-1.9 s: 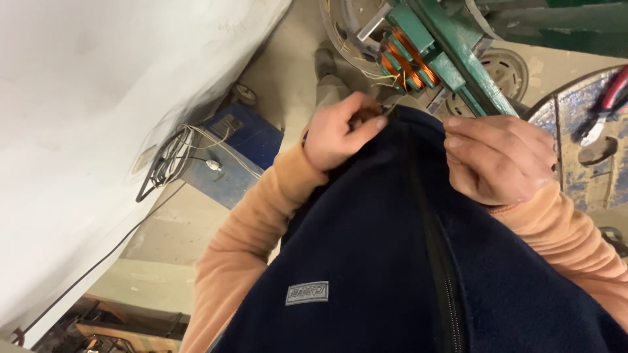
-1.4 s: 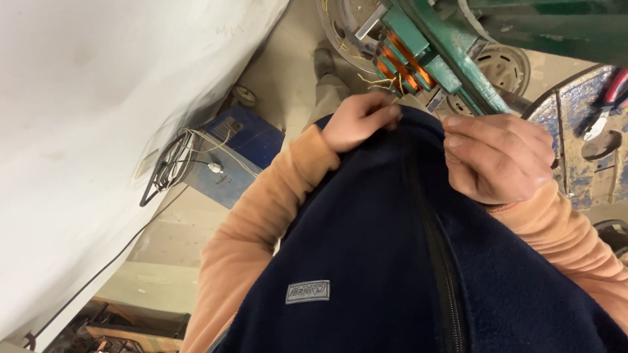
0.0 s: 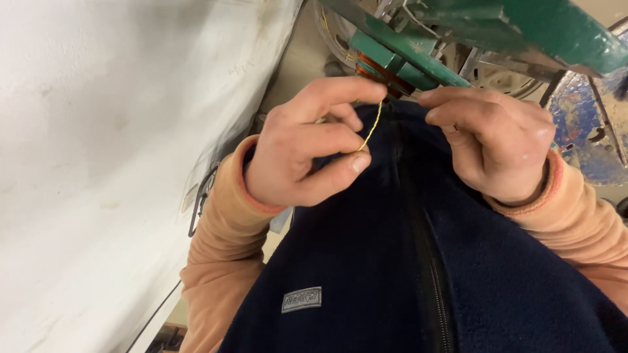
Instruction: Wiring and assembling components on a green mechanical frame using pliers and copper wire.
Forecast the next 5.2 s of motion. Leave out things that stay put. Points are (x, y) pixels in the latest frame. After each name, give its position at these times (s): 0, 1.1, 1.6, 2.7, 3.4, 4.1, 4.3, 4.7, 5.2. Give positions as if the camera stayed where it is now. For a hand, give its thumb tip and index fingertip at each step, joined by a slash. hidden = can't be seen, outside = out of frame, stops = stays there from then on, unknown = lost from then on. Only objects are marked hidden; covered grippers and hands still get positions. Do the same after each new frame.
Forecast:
short yellow tie wire: (374, 126) (330, 141) (353, 168) (346, 156) (360, 143) (359, 95) (363, 91) (368, 88) (370, 87)
thin copper wire end: (412, 97) (435, 133) (378, 123) (378, 123) (378, 123) (395, 108) (400, 102) (406, 98) (401, 91)
left hand: (363, 154)/(356, 150) (285, 167)/(305, 166) (311, 183)/(322, 185) (266, 156)/(262, 124) (337, 149)/(335, 142) (347, 109)/(337, 110) (354, 102)/(345, 105) (362, 96)/(348, 102) (365, 96)/(355, 92)
right hand: (442, 107)/(440, 110) (483, 146)/(495, 142) (363, 179)/(377, 152) (361, 183)/(363, 174) (418, 161)/(424, 157) (406, 139)/(402, 130) (408, 128)/(412, 120) (419, 117)/(418, 111) (414, 133)/(406, 119)

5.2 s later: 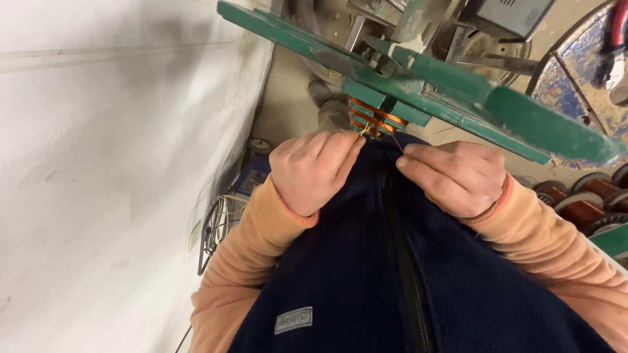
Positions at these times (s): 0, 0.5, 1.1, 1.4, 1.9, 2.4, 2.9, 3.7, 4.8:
thin copper wire end: (397, 143) (396, 134) (384, 137) (378, 137) (368, 138) (358, 138) (362, 135) hidden (363, 151)
left hand: (361, 139)/(351, 138) (355, 136)/(350, 131) (357, 136)/(356, 124) (359, 139)/(352, 137) (353, 141)/(354, 139) (353, 138)/(354, 134) (357, 140)/(355, 134) (354, 137)/(353, 132) (367, 139)/(374, 122)
right hand: (413, 169)/(404, 159) (410, 166)/(403, 153) (418, 170)/(395, 154) (423, 153)/(400, 145) (443, 142)/(406, 143) (412, 164)/(398, 156) (416, 164)/(394, 155) (419, 165)/(403, 155) (425, 186)/(409, 175)

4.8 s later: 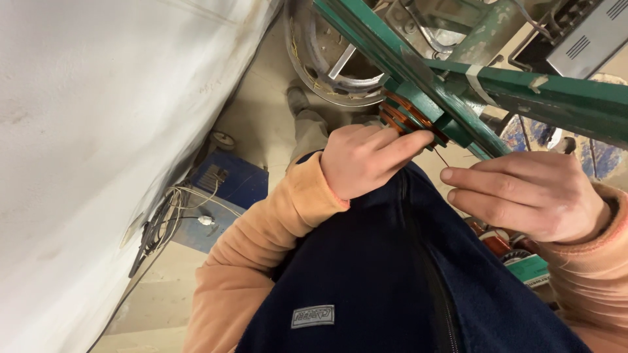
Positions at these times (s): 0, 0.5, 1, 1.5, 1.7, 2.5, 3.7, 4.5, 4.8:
short yellow tie wire: hidden hidden hidden (410, 147) (413, 144) (423, 136) (429, 147) (410, 163) (412, 167)
left hand: (406, 151)/(428, 134) (420, 147)/(427, 138) (409, 146)/(413, 138) (401, 149)/(408, 141) (399, 153)/(409, 144) (382, 167)/(372, 146) (412, 166)/(424, 155) (404, 153)/(413, 148) (403, 153)/(416, 156)
right hand: (466, 203)/(456, 191) (509, 232)/(503, 216) (521, 301)/(544, 300) (411, 155)/(417, 134) (413, 148)/(416, 135) (463, 148)/(475, 148) (430, 176)/(432, 163) (423, 156)/(429, 145) (422, 152)/(414, 126)

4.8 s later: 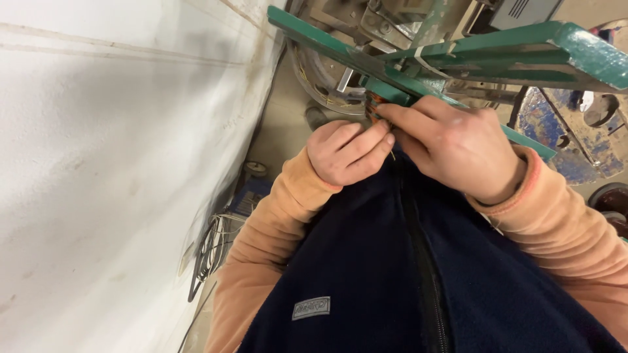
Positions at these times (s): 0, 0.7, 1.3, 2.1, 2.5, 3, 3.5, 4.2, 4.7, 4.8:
short yellow tie wire: (391, 147) (396, 129) (407, 134) (400, 143) (392, 132) (387, 128) (394, 128) (402, 127) (398, 119) (398, 119)
left hand: (382, 137)/(390, 136) (375, 157)/(385, 153) (396, 137)/(397, 119) (395, 148)/(394, 140) (390, 146)/(394, 137) (385, 138)/(389, 131) (382, 132)/(392, 134) (392, 146)/(398, 149) (371, 152)/(376, 151) (371, 153)/(379, 151)
right hand: (399, 132)/(384, 109) (429, 98)/(433, 102) (424, 152)/(429, 147) (409, 144)/(400, 122) (406, 146)/(412, 134) (401, 149)/(417, 145) (408, 135)/(395, 107) (426, 111)/(438, 117) (436, 98)/(448, 115) (435, 100)/(442, 114)

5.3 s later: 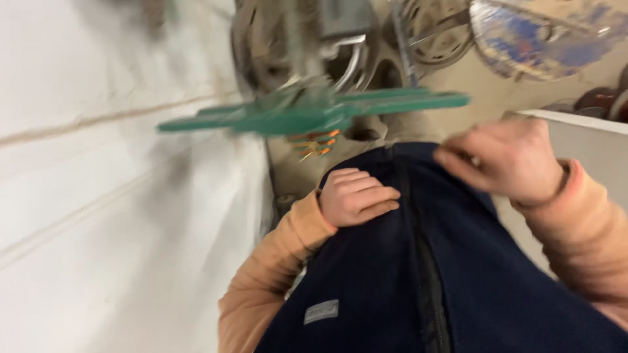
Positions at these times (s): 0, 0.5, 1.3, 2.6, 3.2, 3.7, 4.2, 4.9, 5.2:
round blue-painted wooden stand: (549, 31) (549, 31) (529, 6) outside stops
left hand: (397, 207)/(393, 197) (589, 127)/(580, 126) outside outside outside outside outside outside outside
right hand: (441, 154)/(451, 151) outside (581, 59)/(578, 64) (537, 137)/(538, 135) outside outside outside outside outside

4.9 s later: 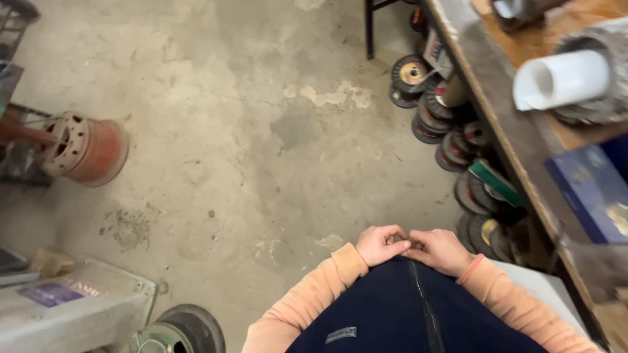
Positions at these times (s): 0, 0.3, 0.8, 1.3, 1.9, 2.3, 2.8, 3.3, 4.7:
second short yellow tie wire: (406, 241) (338, 207) (270, 157) (253, 191) (289, 250) (312, 303) (315, 313) (291, 297) (299, 295)
left hand: (407, 245)/(403, 240) (342, 210)/(341, 205) (270, 152)/(266, 151) (259, 195)/(262, 194) (291, 255)/(293, 254) (327, 304)/(327, 296) (322, 313)/(323, 305) (304, 295)/(302, 290) (303, 297)/(299, 304)
right hand: (405, 251)/(411, 245) (347, 202)/(352, 199) (279, 150)/(288, 155) (251, 187)/(251, 189) (283, 245)/(297, 241) (307, 294)/(301, 299) (309, 308)/(310, 308) (293, 293)/(290, 297) (304, 284)/(301, 285)

